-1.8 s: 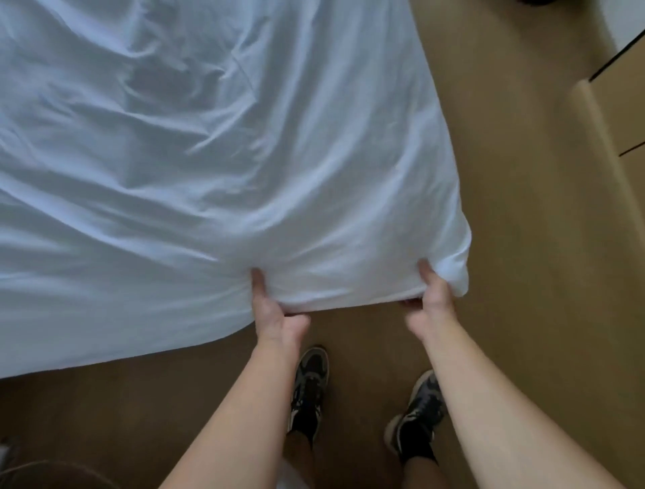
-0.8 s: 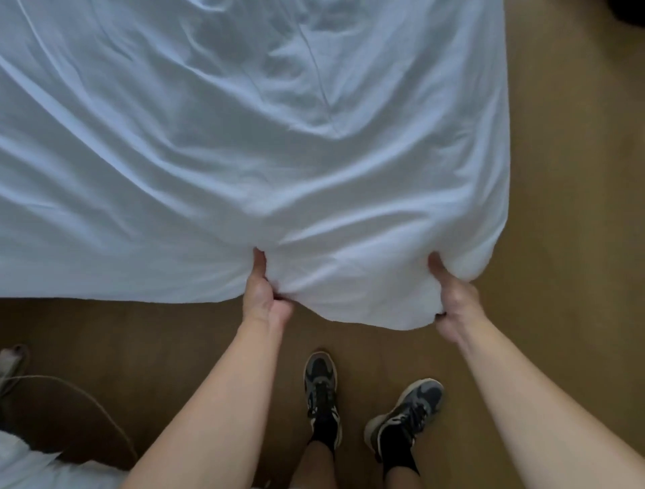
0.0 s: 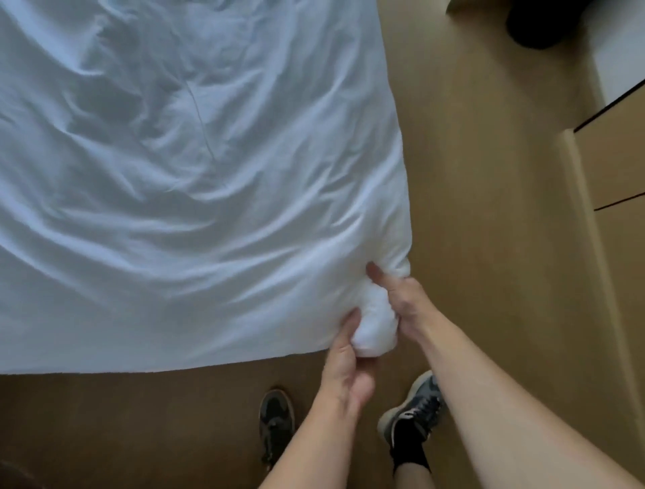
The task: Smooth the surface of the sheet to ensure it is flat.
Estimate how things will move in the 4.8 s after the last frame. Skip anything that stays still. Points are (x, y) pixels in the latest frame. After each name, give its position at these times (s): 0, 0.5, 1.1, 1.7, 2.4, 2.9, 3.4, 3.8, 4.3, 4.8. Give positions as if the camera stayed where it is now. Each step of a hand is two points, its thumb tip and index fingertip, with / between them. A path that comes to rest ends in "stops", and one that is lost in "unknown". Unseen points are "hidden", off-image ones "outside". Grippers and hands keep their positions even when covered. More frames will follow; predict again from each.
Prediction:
white duvet in a cover sheet: (202, 171) (228, 171) (257, 130) outside outside outside outside outside outside outside
left hand: (362, 314)/(364, 308) (382, 286)/(393, 288) (374, 161)/(374, 160) (371, 61)/(367, 72) outside/(287, 7) outside outside outside outside outside
right hand: (366, 267)/(365, 275) (363, 198)/(364, 209) (386, 135)/(375, 154) outside outside outside outside outside outside outside

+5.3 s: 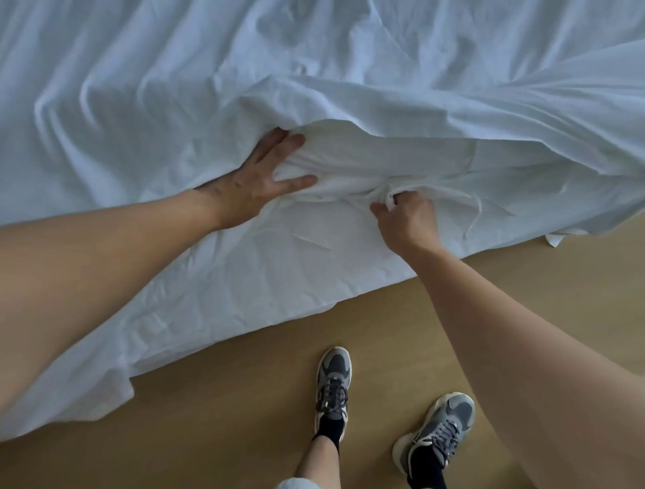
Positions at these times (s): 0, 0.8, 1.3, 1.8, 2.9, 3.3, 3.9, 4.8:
white duvet in a cover sheet: (302, 76) (238, 73) (229, 125) (198, 146) (183, 183) (172, 199) (197, 258) (97, 290)
left hand: (256, 170)/(308, 173) (273, 194)/(299, 154) (238, 251)/(272, 224) (191, 307)/(211, 242) (182, 312)/(170, 294) (150, 378)/(163, 372) (91, 430)/(143, 387) (17, 405)/(85, 364)
right hand: (374, 202)/(387, 218) (342, 254)/(348, 252) (284, 210)/(284, 214) (303, 226)/(308, 230) (258, 306)/(265, 305) (275, 322)/(281, 318) (289, 427)/(284, 405) (226, 347)/(218, 336)

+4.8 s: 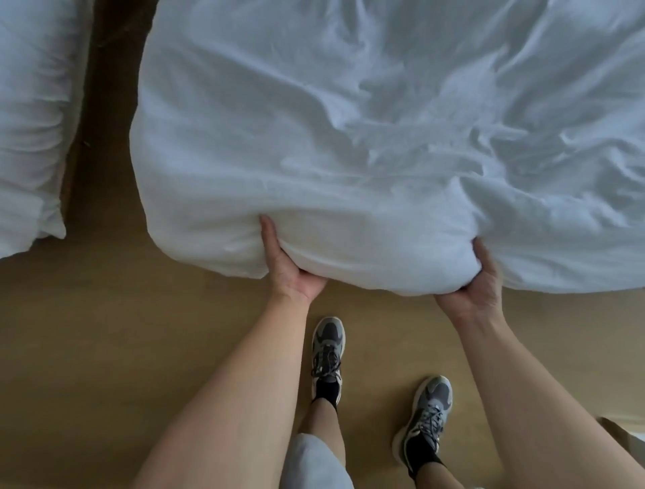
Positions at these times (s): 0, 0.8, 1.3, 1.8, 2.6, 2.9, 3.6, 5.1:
white duvet in a cover sheet: (383, 136) (405, 80) (411, 89) (417, 126) (390, 136) (419, 131) (580, 116) outside
left hand: (277, 211)/(312, 206) (245, 172)/(278, 209) (314, 156)/(363, 177) (214, 194)/(234, 195) (252, 261)/(236, 268) (438, 253)/(445, 272) (523, 230)/(513, 220) outside
right hand: (469, 237)/(445, 228) (518, 72)/(467, 92) (462, 162)/(439, 144) (440, 252)/(437, 249) (432, 268)/(421, 281) (438, 262)/(426, 275) outside/(617, 196) outside

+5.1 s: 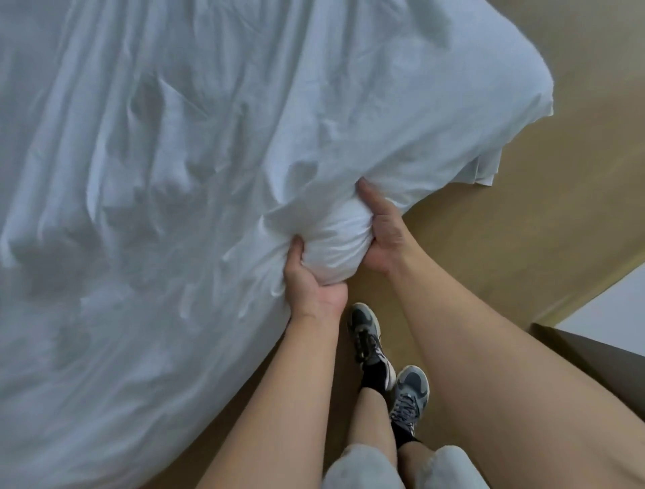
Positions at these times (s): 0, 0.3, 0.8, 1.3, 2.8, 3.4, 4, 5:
white duvet in a cover sheet: (202, 181) (218, 159) (274, 108) (295, 17) outside outside outside outside
left hand: (305, 232)/(322, 222) (344, 196)/(370, 196) (422, 169)/(434, 190) (474, 72)/(458, 75) outside outside outside outside
right hand: (354, 180)/(334, 192) (377, 169)/(360, 185) (462, 109)/(449, 127) (544, 96)/(541, 114) outside outside outside outside

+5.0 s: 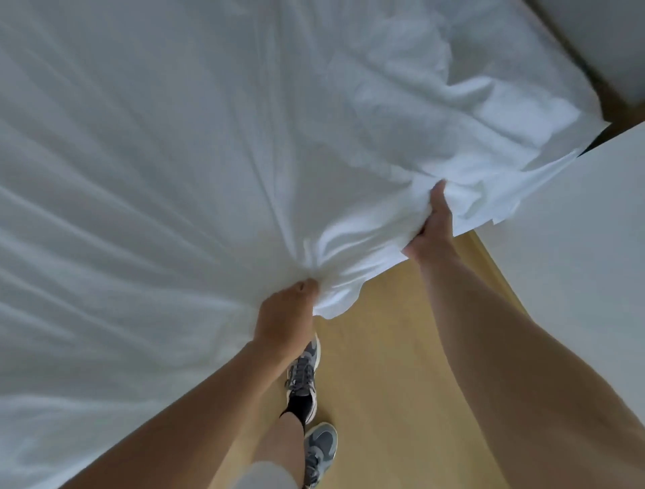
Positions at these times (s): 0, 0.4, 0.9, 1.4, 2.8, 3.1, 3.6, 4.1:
white duvet in a cover sheet: (222, 171) (251, 112) (312, 66) (331, 25) (400, 1) outside outside (394, 27)
left hand: (296, 313)/(307, 298) (368, 268)/(368, 213) (469, 65)/(402, 74) (449, 96)/(441, 25) (490, 13)/(456, 1) (503, 54)/(486, 38) (499, 49)/(486, 26) outside
right hand: (426, 175)/(401, 185) (492, 159)/(465, 174) (510, 172)/(500, 206) (452, 89)/(463, 98) (570, 97)/(566, 132) (558, 124)/(569, 143) (589, 110)/(601, 130) (584, 129)/(587, 112)

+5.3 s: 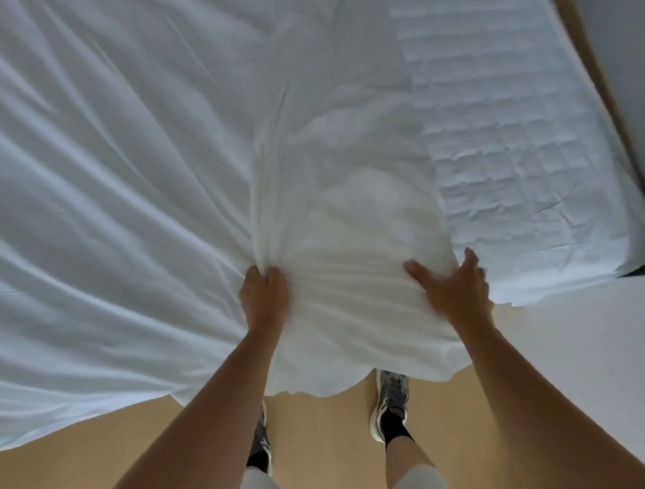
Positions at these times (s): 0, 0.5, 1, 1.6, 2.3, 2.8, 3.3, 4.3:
white duvet in a cover sheet: (212, 192) (228, 158) (202, 109) (205, 10) outside outside outside outside
left hand: (272, 270)/(274, 274) (335, 232)/(280, 232) (325, 139)/(274, 109) (333, 6)/outside outside outside outside unknown
right hand: (408, 263)/(463, 259) (424, 261)/(453, 229) (333, 180)/(340, 127) outside outside outside outside outside

